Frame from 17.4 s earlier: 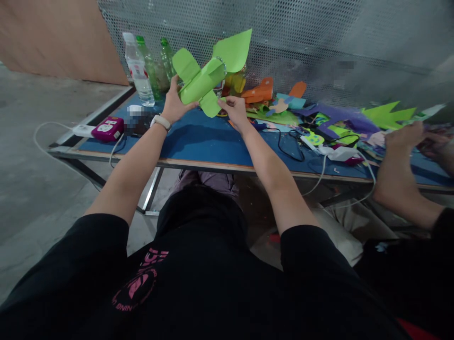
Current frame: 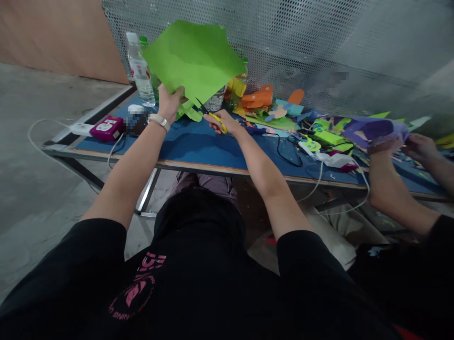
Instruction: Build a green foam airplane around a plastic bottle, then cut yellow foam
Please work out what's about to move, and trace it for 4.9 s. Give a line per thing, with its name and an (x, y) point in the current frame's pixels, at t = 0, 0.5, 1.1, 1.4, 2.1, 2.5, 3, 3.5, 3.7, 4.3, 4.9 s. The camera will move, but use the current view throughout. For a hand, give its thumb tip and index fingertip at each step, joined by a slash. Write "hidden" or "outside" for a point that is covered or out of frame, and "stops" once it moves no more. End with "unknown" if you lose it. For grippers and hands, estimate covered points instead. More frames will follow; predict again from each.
large green foam sheet: (194, 62) (198, 47) (199, 47) (198, 48) (198, 48) (202, 50) (203, 50) (207, 57) (205, 54) (201, 60) (203, 58)
left hand: (182, 89)/(180, 83) (181, 86)/(179, 81) (185, 81)/(181, 79) (181, 85)/(181, 80) (182, 85)/(181, 80) (190, 84)/(184, 79) (192, 81)/(184, 82) (196, 87)/(191, 83) (193, 88)/(191, 80) (196, 78)/(195, 80) (200, 80)/(196, 78)

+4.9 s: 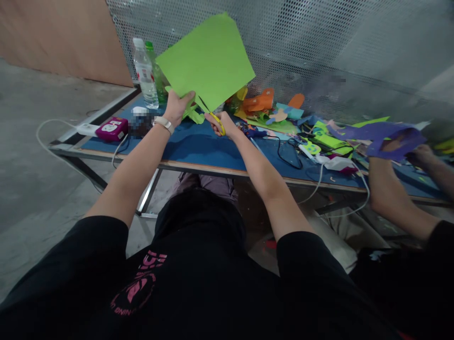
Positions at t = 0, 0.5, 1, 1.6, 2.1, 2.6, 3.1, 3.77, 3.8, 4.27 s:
large green foam sheet: (206, 62) (206, 63) (203, 66) (206, 57) (206, 48) (227, 67) (210, 59) (206, 50) (206, 50) (201, 52)
left hand: (203, 84)/(199, 82) (204, 77)/(197, 92) (188, 89)/(189, 87) (189, 91)/(187, 87) (194, 87)/(188, 83) (200, 87)/(193, 97) (198, 95)/(195, 98) (204, 95)/(197, 97) (206, 94)/(197, 98) (207, 92)/(198, 102)
right hand: (193, 110)/(214, 122) (195, 112)/(213, 126) (195, 109)/(213, 123) (195, 109)/(214, 123) (198, 104)/(212, 121) (200, 99)/(213, 118) (200, 101)/(215, 121) (197, 98)/(210, 118) (197, 98)/(209, 118) (209, 93)/(212, 119)

